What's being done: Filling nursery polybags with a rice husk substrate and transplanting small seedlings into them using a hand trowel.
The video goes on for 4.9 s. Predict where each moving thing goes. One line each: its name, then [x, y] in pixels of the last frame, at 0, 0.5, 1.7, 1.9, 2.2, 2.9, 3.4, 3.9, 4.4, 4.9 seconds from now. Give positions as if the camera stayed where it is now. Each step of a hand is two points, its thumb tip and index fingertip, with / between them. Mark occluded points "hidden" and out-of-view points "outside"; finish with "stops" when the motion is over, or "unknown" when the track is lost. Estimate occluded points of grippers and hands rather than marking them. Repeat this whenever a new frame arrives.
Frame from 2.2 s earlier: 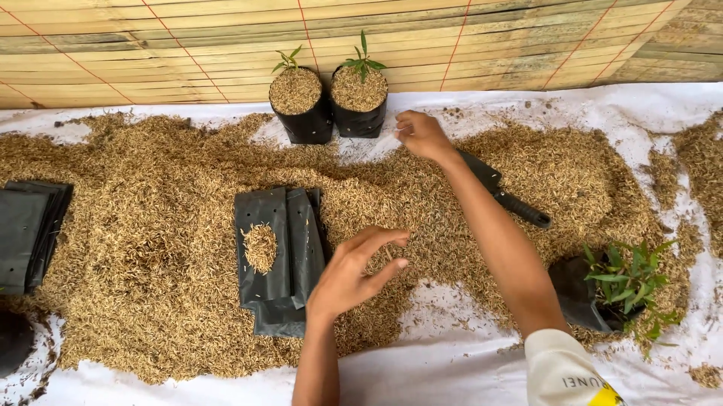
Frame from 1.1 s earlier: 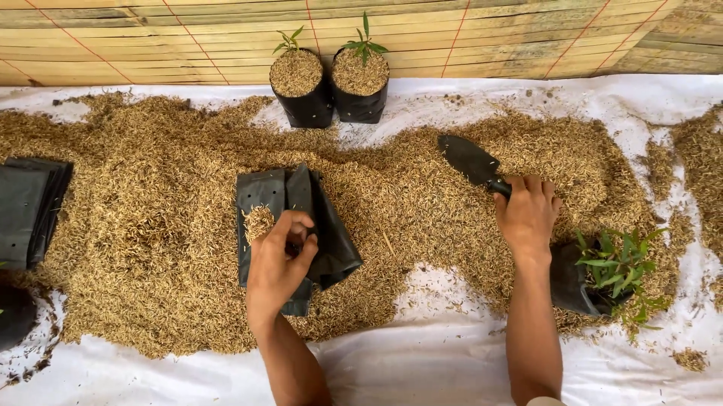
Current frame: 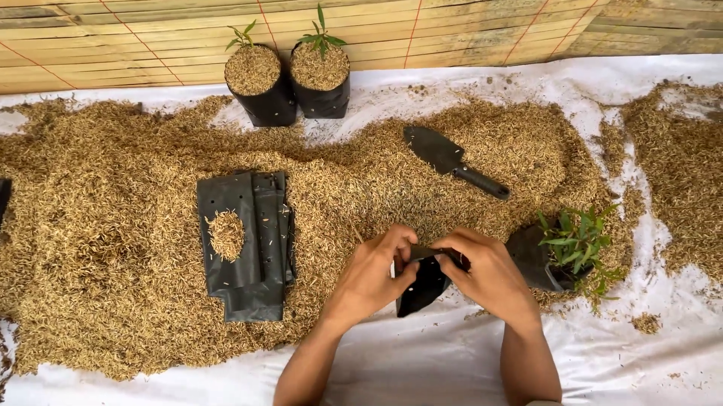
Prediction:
black plastic polybag: [424, 279] [433, 290] [425, 267] [430, 265] [425, 269] [417, 268] [403, 276] [358, 282] stops
dark hand trowel: [451, 161] [451, 161] [451, 161] [451, 161] [451, 161] [458, 162] [480, 191] [450, 287] [488, 237] [454, 293]
left hand: [407, 267]/[412, 243] [408, 266]/[416, 258] [384, 259]/[397, 245] [395, 255]/[404, 244] [397, 255]/[404, 243] [384, 245]/[392, 231] [372, 249]/[397, 241] [333, 258]/[349, 231] [334, 260]/[350, 234] [336, 258]/[355, 234]
right hand: [444, 263]/[434, 249] [446, 302]/[425, 288] [472, 281]/[456, 256] [422, 281]/[405, 277] [444, 274]/[422, 256] [470, 178]/[474, 165] [494, 210]/[490, 193] [468, 300]/[458, 278] [500, 265]/[491, 259] [475, 309]/[462, 289]

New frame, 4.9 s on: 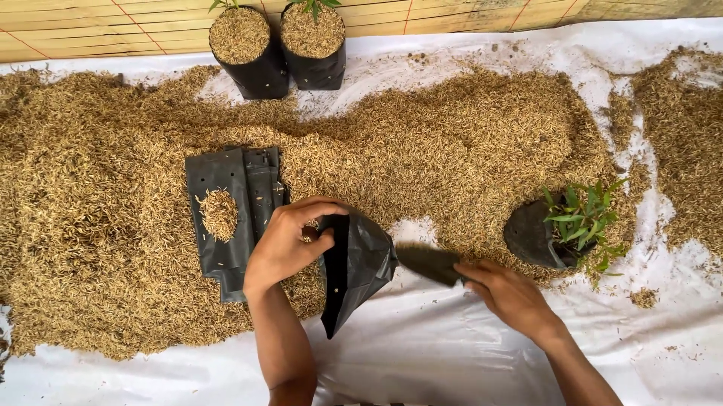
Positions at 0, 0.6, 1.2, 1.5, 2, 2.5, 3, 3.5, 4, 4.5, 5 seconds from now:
black plastic polybag: [355, 263] [396, 260] [430, 239] [435, 245] [425, 229] [417, 226] [426, 240] [420, 238] [421, 228] stops
dark hand trowel: [451, 268] [473, 216] [489, 184] [497, 177] [501, 176] [510, 167] [470, 213] [509, 191] [497, 143] [475, 138] [456, 146]
left hand: [329, 236]/[348, 210] [374, 230]/[391, 209] [413, 219]/[413, 201] [432, 238]/[437, 235] [402, 218]/[406, 205] [395, 218]/[404, 201] [403, 224]/[411, 202] [396, 237]/[403, 219] [406, 223]/[404, 206] [398, 220]/[404, 203] [397, 222]/[409, 206]
right hand: [472, 283]/[458, 263] [485, 227]/[480, 212] [494, 187]/[504, 177] [502, 182]/[520, 176] [509, 184]/[524, 178] [525, 163]/[533, 164] [489, 203]/[491, 201] [529, 177]/[540, 170] [500, 141]/[517, 150] [485, 133]/[486, 129] [461, 144]/[463, 141]

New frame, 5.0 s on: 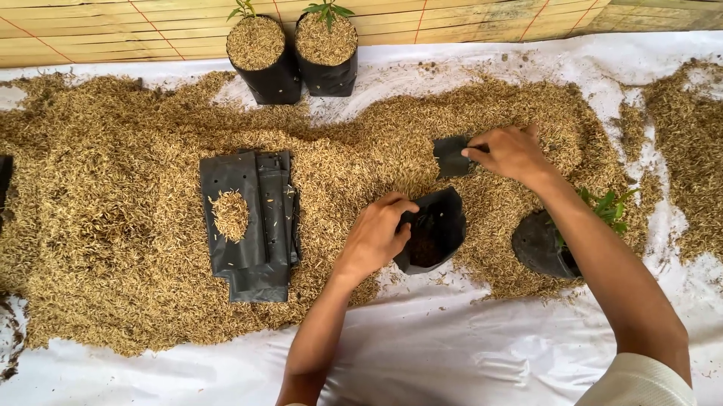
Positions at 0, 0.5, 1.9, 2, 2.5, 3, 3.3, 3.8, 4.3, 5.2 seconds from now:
dark hand trowel: [464, 155] [466, 150] [480, 74] [472, 73] [422, 92] [457, 69] [394, 98] [465, 83] [455, 86] [491, 111]
left hand: [404, 228]/[416, 212] [402, 233]/[417, 206] [399, 223]/[402, 215] [399, 224]/[401, 210] [394, 224]/[400, 209] [394, 224]/[400, 208] [393, 225]/[401, 208] [395, 221]/[400, 204] [397, 221]/[401, 203] [391, 213]/[408, 210]
right hand: [469, 153]/[471, 150] [480, 149]/[480, 147] [494, 81]/[494, 72] [490, 84]/[486, 61] [431, 100]/[427, 83] [469, 73]/[470, 58] [400, 100]/[394, 96] [482, 75]/[474, 68] [468, 90]/[464, 96] [506, 109]/[503, 105]

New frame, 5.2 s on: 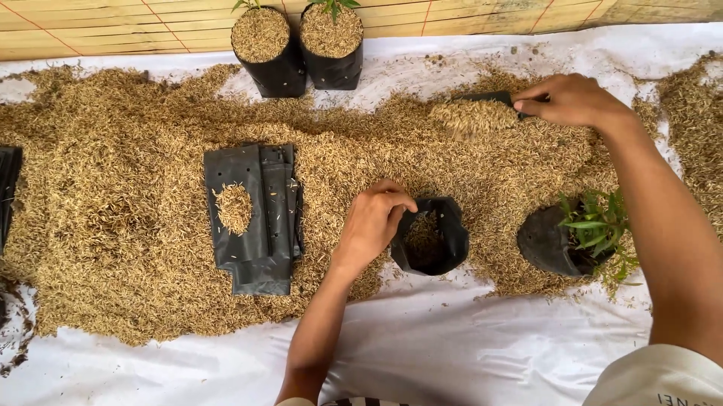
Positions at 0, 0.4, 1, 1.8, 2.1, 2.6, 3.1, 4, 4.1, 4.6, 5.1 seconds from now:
black plastic polybag: [430, 236] [429, 238] [430, 240] [425, 248] [431, 241] [439, 247] [443, 245] [436, 256] [436, 255] [439, 246] [449, 255]
dark hand trowel: [503, 106] [498, 185] [512, 201] [451, 246] [472, 241] [486, 226] [487, 229] [457, 245] [457, 247] [475, 266] [490, 249]
left hand: [397, 209]/[414, 207] [398, 215]/[411, 195] [405, 214]/[410, 193] [396, 220]/[409, 206] [395, 226]/[406, 194] [404, 269]/[423, 259] [419, 259]/[424, 250] [401, 245]/[417, 230] [402, 244]/[417, 228] [402, 240]/[421, 223] [416, 241]/[421, 230]
right hand: [518, 104]/[515, 100] [525, 178]/[509, 171] [531, 201]/[539, 191] [438, 242]/[435, 246] [453, 231]/[450, 233] [470, 218]/[464, 216] [471, 226]/[472, 229] [445, 248]/[442, 244] [444, 248]/[443, 247] [465, 268]/[459, 263] [478, 247]/[474, 245]

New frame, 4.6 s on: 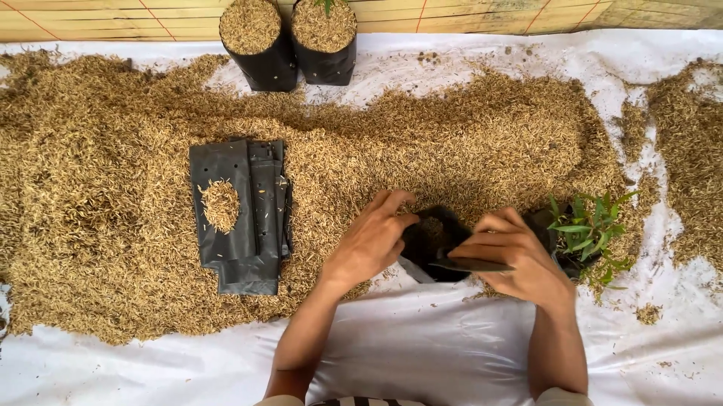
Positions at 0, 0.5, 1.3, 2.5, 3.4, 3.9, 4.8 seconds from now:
black plastic polybag: [434, 244] [443, 252] [443, 243] [440, 238] [444, 255] [443, 250] [434, 250]
dark hand trowel: [469, 264] [485, 247] [483, 248] [483, 242] [476, 251] [468, 240] [520, 196]
left hand: [397, 237]/[416, 219] [410, 239]/[415, 227] [418, 238]/[420, 235] [406, 230]/[419, 210] [419, 249]/[416, 241] [414, 242]/[415, 229] [388, 230]/[398, 224]
right hand: [460, 266]/[453, 260] [473, 245]/[468, 242] [477, 254]/[472, 239] [478, 236]/[469, 232] [468, 247]/[459, 245] [466, 238]/[457, 234] [522, 222]/[535, 206]

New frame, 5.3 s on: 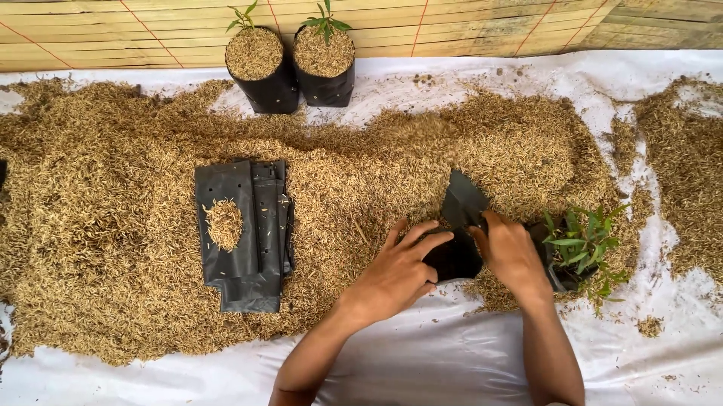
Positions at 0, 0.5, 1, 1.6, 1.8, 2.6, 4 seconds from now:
dark hand trowel: [473, 215] [465, 210] [485, 206] [499, 243] [513, 223] [474, 195] [500, 247]
left hand: [427, 289]/[433, 282] [420, 292]/[426, 288] [412, 255]/[411, 246] [407, 238]/[411, 224] [407, 239]/[410, 224] [406, 245]/[414, 226] [398, 237]/[411, 223]
right hand: [469, 231]/[479, 219] [467, 218]/[475, 211] [501, 214]/[504, 209] [527, 254]/[535, 234] [531, 240]/[540, 219] [485, 207]/[488, 195] [526, 264]/[524, 243]

